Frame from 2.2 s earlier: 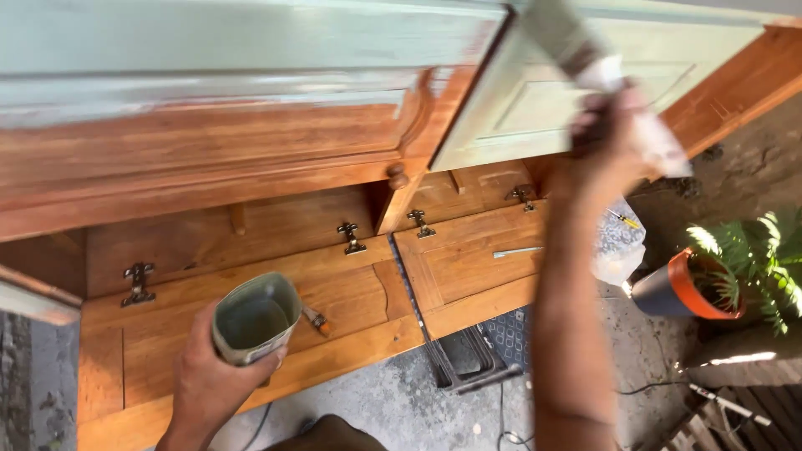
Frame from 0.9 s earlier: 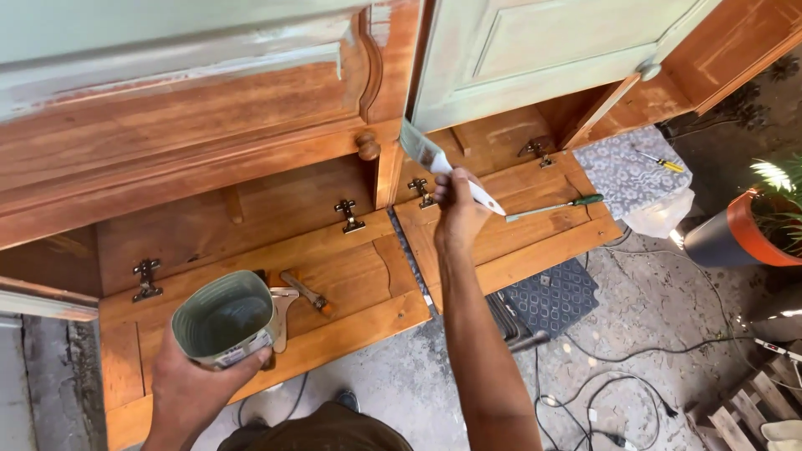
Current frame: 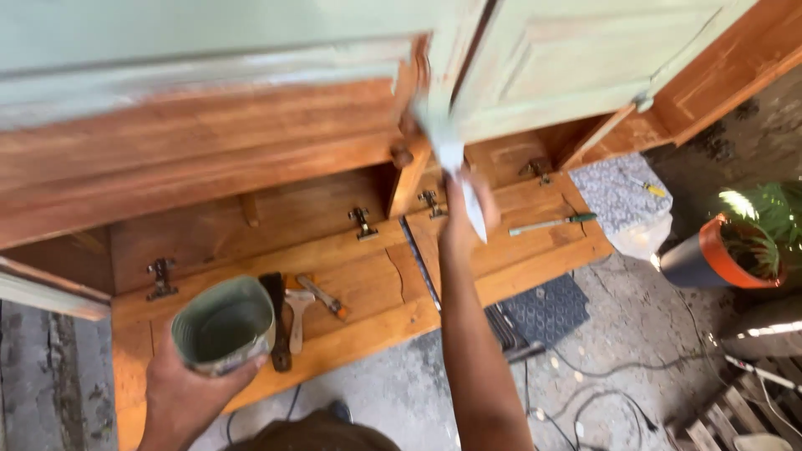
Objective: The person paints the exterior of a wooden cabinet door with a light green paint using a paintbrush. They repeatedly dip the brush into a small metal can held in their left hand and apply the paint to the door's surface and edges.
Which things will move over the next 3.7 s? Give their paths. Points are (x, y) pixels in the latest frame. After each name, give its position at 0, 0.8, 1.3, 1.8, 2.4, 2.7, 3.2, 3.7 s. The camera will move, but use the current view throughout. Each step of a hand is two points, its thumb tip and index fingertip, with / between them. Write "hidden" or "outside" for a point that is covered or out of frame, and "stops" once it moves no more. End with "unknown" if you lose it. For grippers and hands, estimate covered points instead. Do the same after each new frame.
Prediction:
white-handled paintbrush: (451, 157) (465, 143) (477, 126) (411, 150) (434, 139) (404, 153) (361, 167) outside
small metal paint can: (226, 326) (160, 343) (117, 368) (4, 431) outside (74, 405) (206, 337) (189, 343)
left hand: (261, 358)/(204, 318) (208, 374)/(156, 332) (175, 396)/(125, 343) outside/(31, 408) outside (127, 429)/(89, 375) (231, 363)/(200, 322) (213, 369)/(181, 328)
right hand: (453, 178)/(456, 176) (471, 153)/(464, 162) (481, 136)/(485, 138) (412, 171)/(407, 160) (432, 150)/(436, 133) (415, 153)/(409, 151) (371, 164)/(371, 186) outside/(14, 266)

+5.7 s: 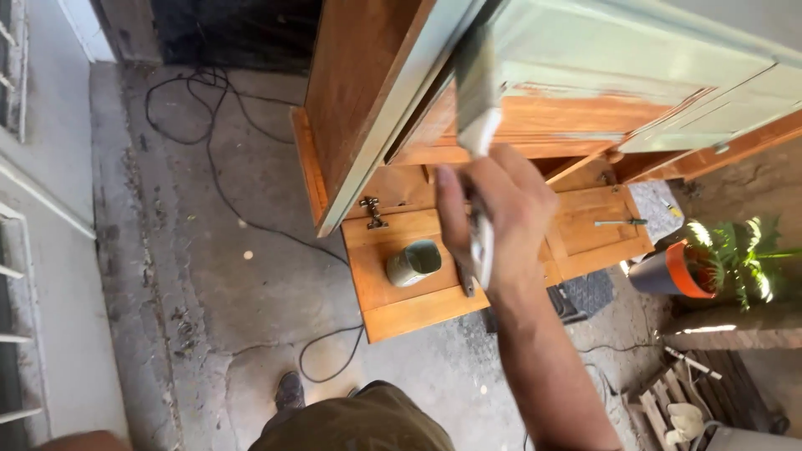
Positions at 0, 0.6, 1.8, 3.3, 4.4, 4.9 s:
white-handled paintbrush: (479, 140) (456, 175) (458, 122) (468, 163) (550, 149) (524, 144)
left hand: (252, 393)/(253, 314) (448, 417)/(455, 401) (371, 367)/(371, 367) (420, 354)/(417, 354) (457, 336)/(451, 337) (469, 338)/(460, 342)
right hand: (441, 166)/(452, 196) (428, 200)/(436, 222) (416, 136)/(434, 178) (477, 181)/(461, 207) (560, 205)/(545, 227) (513, 191)/(517, 206)

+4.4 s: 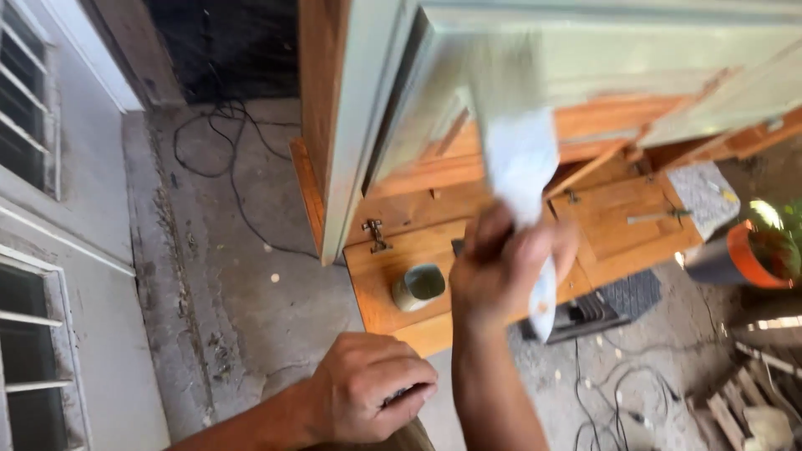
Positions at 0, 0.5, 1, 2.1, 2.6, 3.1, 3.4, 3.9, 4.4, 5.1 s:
white-handled paintbrush: (521, 169) (490, 168) (513, 114) (600, 151) (507, 113) (584, 110) (541, 78) (523, 144) (505, 153) (498, 183)
small metal paint can: (419, 287) (419, 287) (419, 287) (419, 287) (419, 287) (419, 287) (419, 284) (415, 283) (423, 287) (398, 325)
left hand: (436, 382)/(432, 382) (451, 382)/(441, 387) (537, 358)/(526, 359) (507, 371)/(495, 369) (418, 344)/(414, 328) (426, 323)/(388, 261) (431, 318)/(400, 259) (428, 301)/(398, 267) (436, 312)/(405, 274) (418, 355)/(371, 302)
right hand: (534, 235)/(528, 254) (479, 223)/(493, 234) (501, 168)/(505, 173) (702, 158)/(661, 124) (528, 137)/(518, 129) (596, 132)/(589, 131) (569, 102)/(560, 89) (533, 168)/(528, 166) (524, 184)/(508, 173) (500, 215)/(501, 207)

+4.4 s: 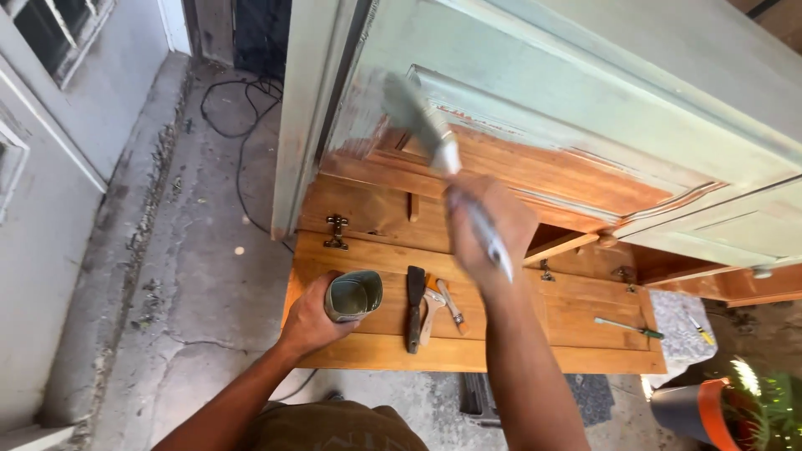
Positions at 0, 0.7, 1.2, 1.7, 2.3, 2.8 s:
white-handled paintbrush: (447, 163) (439, 197) (477, 321) (407, 312) (458, 294) (480, 291)
small metal paint can: (353, 296) (297, 314) (333, 310) (363, 319) (382, 298) (410, 302)
left hand: (357, 327)/(342, 277) (307, 354)/(283, 280) (323, 337)/(319, 275) (357, 339)/(348, 285) (384, 321)/(366, 264) (402, 326)/(385, 273)
right hand: (455, 199)/(447, 187) (430, 230)/(436, 224) (505, 326)/(504, 317) (392, 314)/(390, 312) (455, 306)/(439, 283) (467, 296)/(476, 307)

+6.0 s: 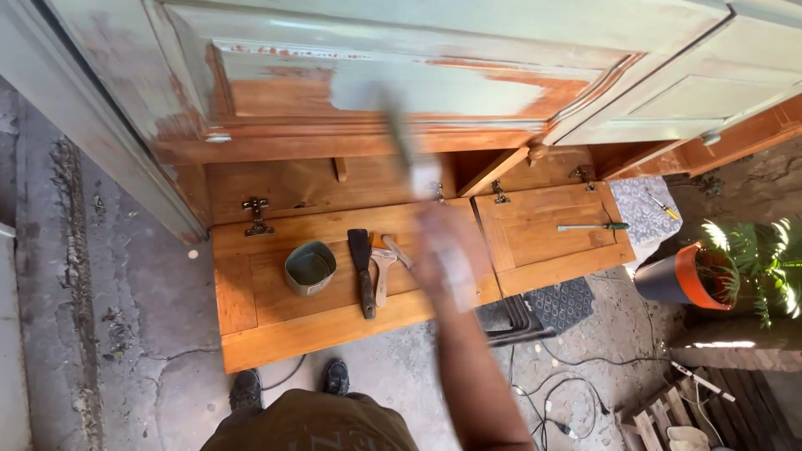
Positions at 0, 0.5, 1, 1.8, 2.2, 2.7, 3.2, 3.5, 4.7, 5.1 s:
white-handled paintbrush: (425, 182) (420, 175) (378, 177) (388, 133) (586, 106) (591, 141) (542, 154) (492, 135) (519, 164) (369, 184)
wooden mate cup with metal straw: hidden outside (172, 427) outside outside outside (610, 439) (613, 434) (595, 443) outside
right hand: (428, 217)/(416, 211) (436, 196)/(430, 188) (396, 204)/(385, 199) (408, 152)/(398, 137) (579, 125)/(572, 103) (586, 143)/(583, 127) (536, 184)/(529, 169) (491, 165)/(481, 169) (518, 197)/(526, 194) (394, 216)/(378, 196)

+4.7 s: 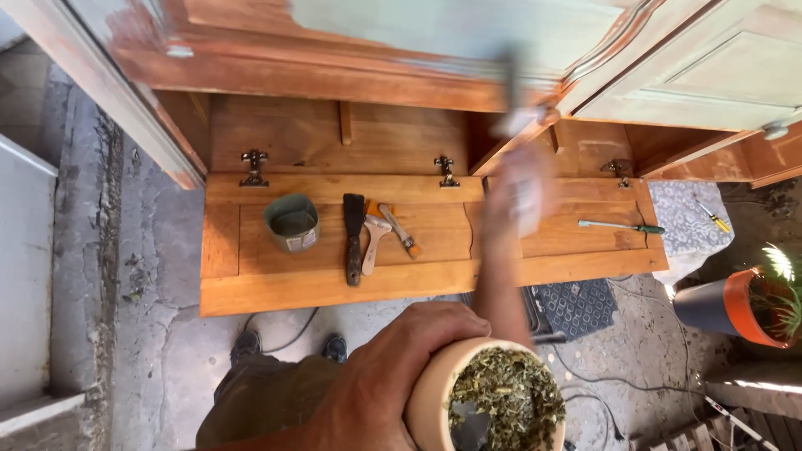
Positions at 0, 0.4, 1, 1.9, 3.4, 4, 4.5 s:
white-handled paintbrush: (519, 128) (343, 128) (206, 122) (406, 116) (235, 101) (189, 82) (210, 85)
wooden mate cup with metal straw: (489, 398) (411, 424) outside outside hidden hidden hidden
left hand: (540, 445)/(487, 335) outside/(416, 344) outside/(260, 398) outside/(45, 415) unknown
right hand: (516, 166)/(524, 163) (368, 166)/(351, 142) (232, 156)/(219, 145) (406, 134)/(403, 118) (223, 143)/(223, 127) (188, 121)/(199, 111) (218, 102)/(218, 106)

